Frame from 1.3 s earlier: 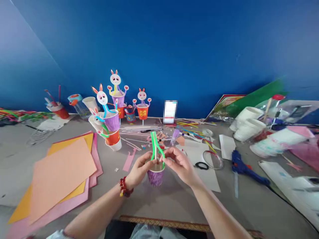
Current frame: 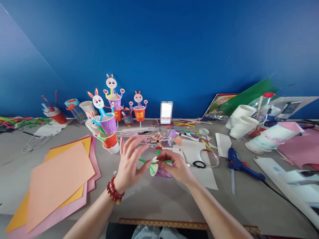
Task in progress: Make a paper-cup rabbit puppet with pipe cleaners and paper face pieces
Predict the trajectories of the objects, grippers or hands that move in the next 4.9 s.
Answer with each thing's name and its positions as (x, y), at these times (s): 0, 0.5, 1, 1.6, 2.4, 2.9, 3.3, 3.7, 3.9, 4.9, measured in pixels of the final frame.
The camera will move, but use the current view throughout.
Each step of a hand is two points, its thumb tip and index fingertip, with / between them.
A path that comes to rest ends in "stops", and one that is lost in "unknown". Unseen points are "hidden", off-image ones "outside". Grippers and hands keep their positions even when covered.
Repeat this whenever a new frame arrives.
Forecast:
purple paper cup with green pipe cleaners and a stick: (160, 170) (164, 165) (162, 163) (160, 161) (161, 163) (161, 163) (161, 163) (161, 165) (161, 166) (158, 161)
left hand: (150, 159)/(151, 147) (152, 162)/(158, 161) (152, 161)/(156, 159) (150, 160)/(159, 157) (150, 161)/(159, 161) (154, 162)/(159, 162) (153, 162)/(158, 163) (153, 163)/(157, 165) (154, 163)/(157, 165) (150, 146)/(152, 147)
right hand: (157, 161)/(158, 161) (158, 164)/(158, 158) (160, 171)/(156, 155) (157, 171)/(155, 152) (155, 175)/(154, 153) (154, 174)/(154, 152) (153, 176)/(153, 154) (153, 179)/(152, 155) (153, 179)/(152, 157) (157, 174)/(152, 154)

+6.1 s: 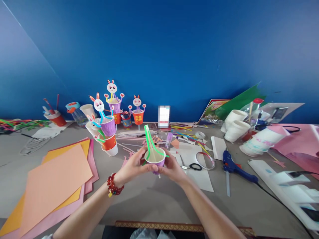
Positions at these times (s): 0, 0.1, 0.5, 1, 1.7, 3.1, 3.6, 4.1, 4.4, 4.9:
purple paper cup with green pipe cleaners and a stick: (156, 161) (155, 161) (153, 163) (151, 166) (156, 175) (155, 168) (152, 160) (145, 163) (141, 161) (153, 167)
left hand: (157, 166)/(158, 149) (155, 164)/(157, 149) (152, 166)/(154, 148) (151, 169)/(153, 150) (156, 180)/(157, 159) (140, 169)/(143, 169) (143, 161)/(144, 150) (145, 164)/(146, 154) (141, 163)/(139, 151) (153, 171)/(150, 153)
right hand: (155, 170)/(153, 150) (154, 171)/(153, 150) (163, 156)/(162, 161) (162, 159)/(161, 160) (164, 155)/(165, 155) (155, 171)/(154, 153) (156, 164)/(159, 149) (159, 162)/(158, 154) (158, 163)/(158, 157) (153, 170)/(154, 150)

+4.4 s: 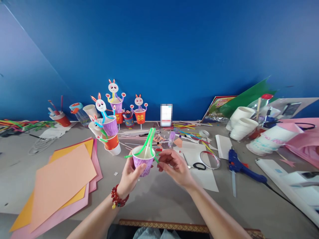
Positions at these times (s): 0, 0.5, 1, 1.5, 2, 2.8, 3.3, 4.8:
purple paper cup with green pipe cleaners and a stick: (144, 161) (156, 166) (156, 168) (158, 168) (158, 168) (158, 169) (157, 169) (145, 166)
left hand: (143, 162)/(142, 150) (156, 171)/(152, 152) (141, 164)/(142, 166) (158, 188)/(155, 168) (158, 189)/(157, 189) (143, 166)/(145, 164) (139, 167)/(141, 167) unknown
right hand: (161, 162)/(160, 156) (156, 170)/(156, 150) (156, 166)/(156, 149) (158, 165)/(157, 148) (159, 165)/(159, 149) (158, 168)/(157, 149) (157, 166)/(157, 150) (157, 163)/(160, 171)

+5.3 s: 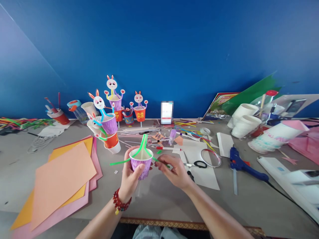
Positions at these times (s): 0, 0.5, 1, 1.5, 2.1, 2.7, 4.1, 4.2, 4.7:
purple paper cup with green pipe cleaners and a stick: (141, 163) (155, 172) (156, 174) (161, 177) (162, 174) (155, 166) (156, 166) (156, 167) (152, 177)
left hand: (142, 163)/(136, 149) (160, 177)/(155, 157) (160, 180)/(157, 157) (165, 184)/(162, 158) (165, 180)/(164, 157) (158, 171)/(157, 152) (155, 180)/(155, 150) (135, 177)/(149, 150) (155, 156)/(153, 157)
right hand: (158, 162)/(159, 168) (161, 158)/(162, 162) (160, 161)/(161, 164) (161, 163)/(162, 164) (164, 156)/(166, 159) (169, 148)/(165, 148) (160, 157)/(163, 159) (160, 157)/(163, 160) (156, 164)/(158, 166)

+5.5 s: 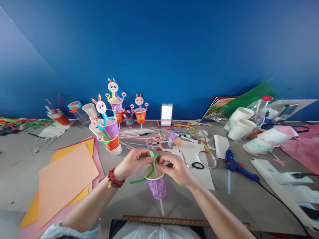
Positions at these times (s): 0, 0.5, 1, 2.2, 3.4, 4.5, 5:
purple paper cup with green pipe cleaners and a stick: (157, 182) (157, 182) (157, 180) (156, 164) (158, 171) (152, 166) (152, 167)
left hand: (157, 158)/(153, 163) (157, 158)/(153, 162) (157, 159)/(154, 163) (156, 170)/(159, 158) (155, 176)/(161, 162) (149, 170)/(156, 160) (149, 170)/(155, 160)
right hand: (156, 165)/(162, 170) (157, 165)/(162, 169) (159, 184)/(155, 159) (164, 165)/(162, 154) (165, 159)/(163, 157) (165, 167)/(165, 165) (165, 170)/(166, 167)

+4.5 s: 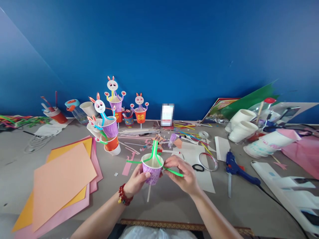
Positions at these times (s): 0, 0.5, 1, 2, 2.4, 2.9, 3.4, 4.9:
purple paper cup with green pipe cleaners and a stick: (152, 169) (152, 170) (152, 171) (151, 171) (151, 170) (156, 161) (158, 161) (160, 162)
left hand: (149, 173)/(156, 162) (149, 173)/(155, 163) (149, 179)/(154, 164) (147, 178)/(153, 163) (147, 177)/(153, 162) (131, 158)/(132, 151) (158, 164)/(164, 159) (161, 166)/(167, 166)
right hand: (166, 171)/(166, 169) (166, 173)/(167, 171) (167, 179)/(164, 170) (166, 178)/(164, 175) (165, 177)/(164, 173) (169, 168)/(166, 167) (168, 169)/(164, 168) (169, 170)/(169, 171)

